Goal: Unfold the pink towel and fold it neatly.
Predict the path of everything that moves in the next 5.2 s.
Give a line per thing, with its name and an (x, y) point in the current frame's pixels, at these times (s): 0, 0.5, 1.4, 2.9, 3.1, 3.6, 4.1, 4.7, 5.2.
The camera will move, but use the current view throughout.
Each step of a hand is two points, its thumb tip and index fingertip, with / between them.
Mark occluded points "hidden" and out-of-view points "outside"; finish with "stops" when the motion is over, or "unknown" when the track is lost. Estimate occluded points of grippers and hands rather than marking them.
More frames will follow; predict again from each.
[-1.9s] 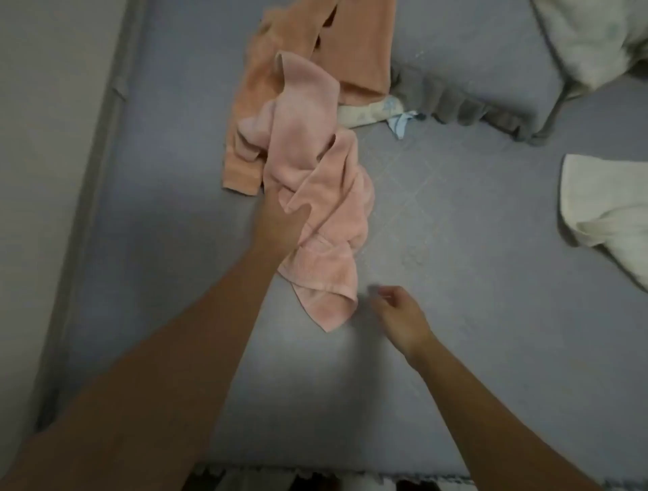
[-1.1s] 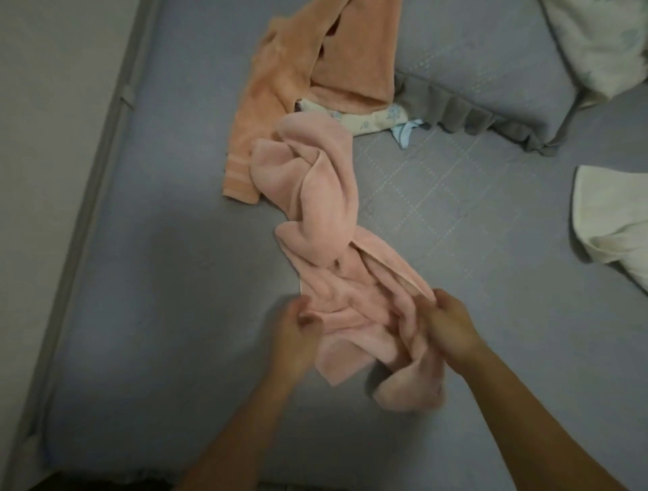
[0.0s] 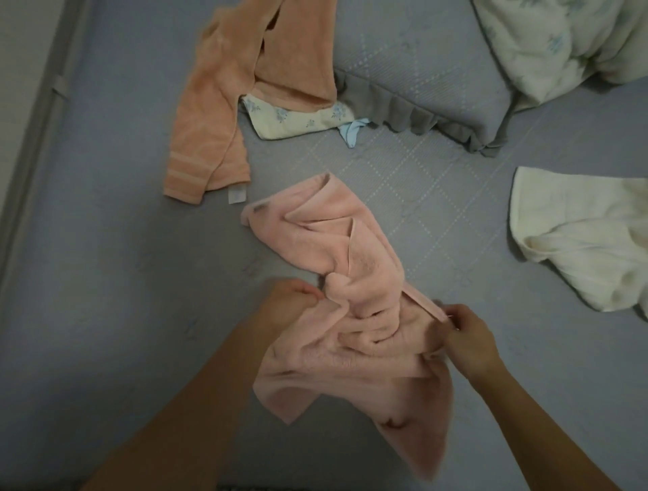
pink towel: (356, 314) (356, 315) (371, 301) (373, 332) (373, 330) (363, 323) (364, 325) (365, 306) (358, 288)
left hand: (316, 304)/(322, 301) (322, 290)/(321, 302) (243, 398)/(246, 394) (343, 323)/(343, 272) (346, 319)/(340, 307) (290, 243)/(283, 233) (279, 241)/(280, 227) (277, 214)/(284, 207) (275, 302)/(258, 289)
right hand: (439, 331)/(435, 322) (436, 310)/(424, 314) (482, 389)/(484, 406) (457, 280)/(458, 290) (467, 289)/(463, 299) (456, 260)/(463, 255) (464, 247)/(461, 248) (475, 223)/(470, 217) (434, 314)/(455, 322)

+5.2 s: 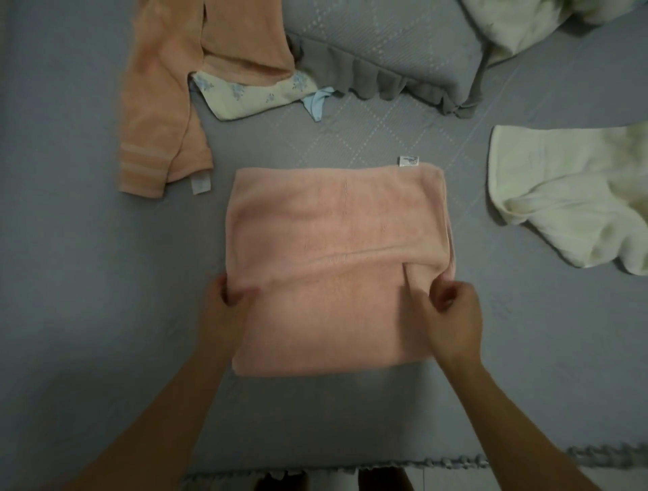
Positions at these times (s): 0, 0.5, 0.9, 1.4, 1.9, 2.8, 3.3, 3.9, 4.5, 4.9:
pink towel: (337, 269) (347, 276) (352, 286) (350, 298) (355, 309) (353, 304) (356, 302) (351, 291) stops
left hand: (254, 292)/(235, 280) (239, 364)/(237, 377) (245, 384)/(248, 399) (248, 383)/(254, 395) (257, 311)/(253, 307) (244, 226)/(245, 216) (259, 224)/(252, 227) (245, 192)/(250, 196) (308, 322)/(302, 286) (307, 279)/(291, 245)
right hand: (415, 289)/(437, 294) (478, 322)/(473, 334) (479, 365)/(473, 362) (449, 375)/(446, 385) (462, 305)/(459, 297) (439, 203)/(441, 195) (437, 202)/(444, 203) (441, 220)/(443, 230) (364, 318)/(369, 276) (372, 280)/(392, 238)

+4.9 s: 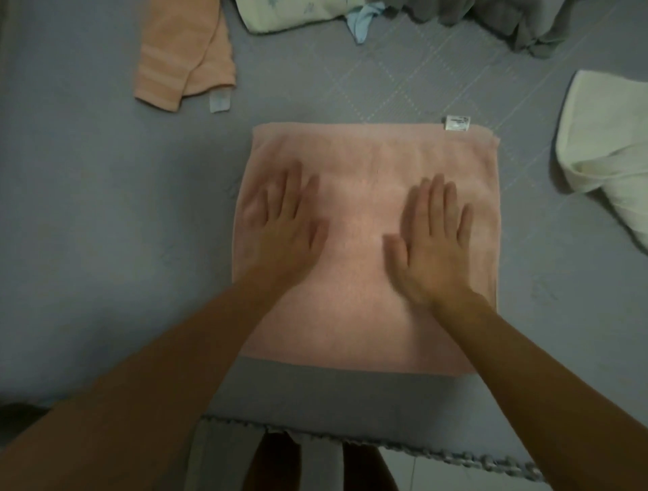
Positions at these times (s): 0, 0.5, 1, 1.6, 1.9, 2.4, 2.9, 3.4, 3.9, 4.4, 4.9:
pink towel: (364, 246) (364, 246) (364, 246) (366, 244) (359, 272) (362, 224) (361, 224) (366, 255) stops
left hand: (320, 222)/(308, 181) (271, 192)/(251, 153) (281, 342)/(280, 300) (250, 349)/(258, 340) (218, 353)/(221, 350) (244, 169)/(243, 172) (236, 198)/(227, 200) (237, 257)/(234, 258) (323, 270)/(326, 232) (328, 277)/(339, 225) (275, 259)/(267, 206)
right hand: (395, 232)/(427, 185) (445, 218)/(484, 179) (500, 352)/(528, 318) (465, 364)/(457, 342) (486, 348)/(483, 352) (481, 195)/(489, 200) (488, 222)/(488, 237) (485, 289)/(484, 302) (328, 273)/(339, 229) (378, 257)/(412, 208) (431, 286)/(490, 256)

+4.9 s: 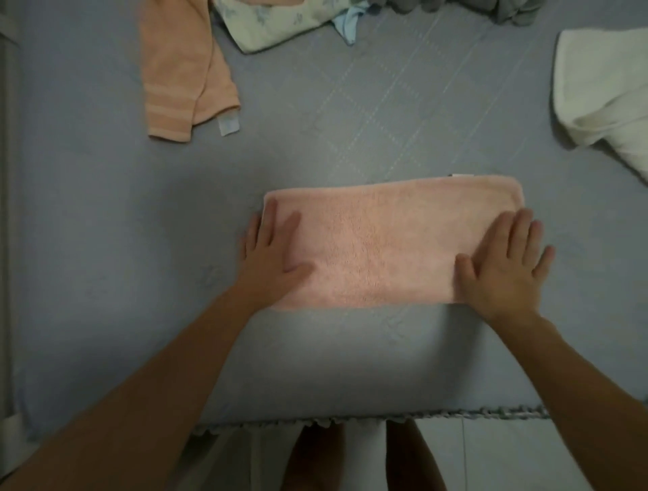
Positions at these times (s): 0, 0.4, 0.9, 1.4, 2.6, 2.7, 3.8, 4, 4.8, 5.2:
pink towel: (393, 243) (393, 241) (357, 223) (361, 214) (363, 230) stops
left hand: (312, 262)/(292, 214) (310, 219)/(299, 203) (309, 316)/(301, 309) (291, 315)/(317, 283) (334, 211)/(322, 203) (328, 210)/(318, 206) (340, 184)/(331, 169) (342, 203)/(351, 183) (354, 234)/(359, 195) (338, 222)/(340, 181)
right hand: (462, 258)/(512, 220) (416, 284)/(414, 286) (385, 298)/(387, 302) (380, 344)/(377, 283) (407, 213)/(432, 178) (415, 211)/(426, 179) (425, 192)/(422, 189) (415, 200)/(406, 175) (364, 229)/(376, 184) (385, 235)/(412, 196)

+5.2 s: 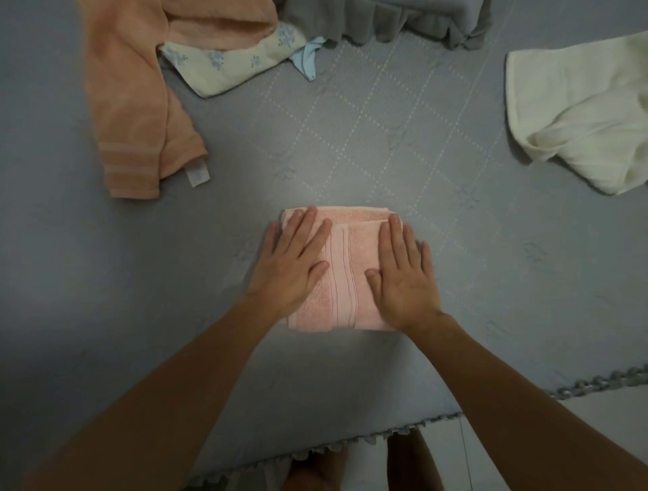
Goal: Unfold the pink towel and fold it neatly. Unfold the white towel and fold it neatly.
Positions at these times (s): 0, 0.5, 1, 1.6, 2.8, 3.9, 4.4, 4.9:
pink towel: (344, 269) (343, 279) (345, 276) (353, 284) (421, 283) (558, 261) stops
white towel: (587, 111) (587, 111) (587, 111) (587, 111) (587, 111) (612, 73) (321, 212) (264, 282)
left hand: (324, 262)/(320, 220) (321, 341)/(289, 295) (309, 324)/(293, 318) (311, 334)/(297, 343) (383, 286)/(382, 275) (473, 205)/(444, 183) (267, 261)/(275, 244) (242, 299)/(232, 294)
right hand: (370, 268)/(391, 227) (371, 326)/(386, 301) (394, 326)/(392, 306) (406, 322)/(408, 316) (480, 285)/(476, 288) (520, 99)/(506, 84) (369, 210)/(363, 183) (324, 325)/(323, 318)

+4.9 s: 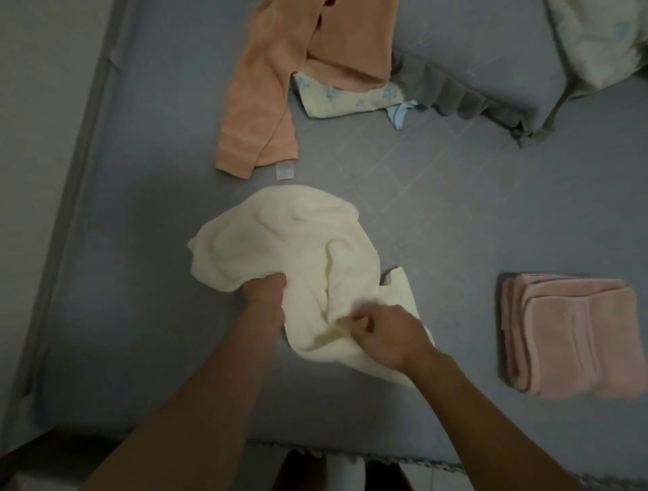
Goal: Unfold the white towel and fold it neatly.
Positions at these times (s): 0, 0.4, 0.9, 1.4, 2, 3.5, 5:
white towel: (309, 273) (302, 278) (360, 233) (491, 104) (368, 306) (372, 311) (379, 313)
left hand: (287, 280)/(277, 276) (262, 310)/(257, 306) (195, 182)/(202, 184) (154, 119)/(164, 103) (264, 328)/(268, 327) (302, 221)/(303, 226) (247, 367)/(254, 376)
right hand: (354, 322)/(351, 318) (348, 267)/(346, 271) (513, 176)/(501, 150) outside (458, 364)/(459, 361) (483, 244)/(478, 250) (486, 417)/(487, 428)

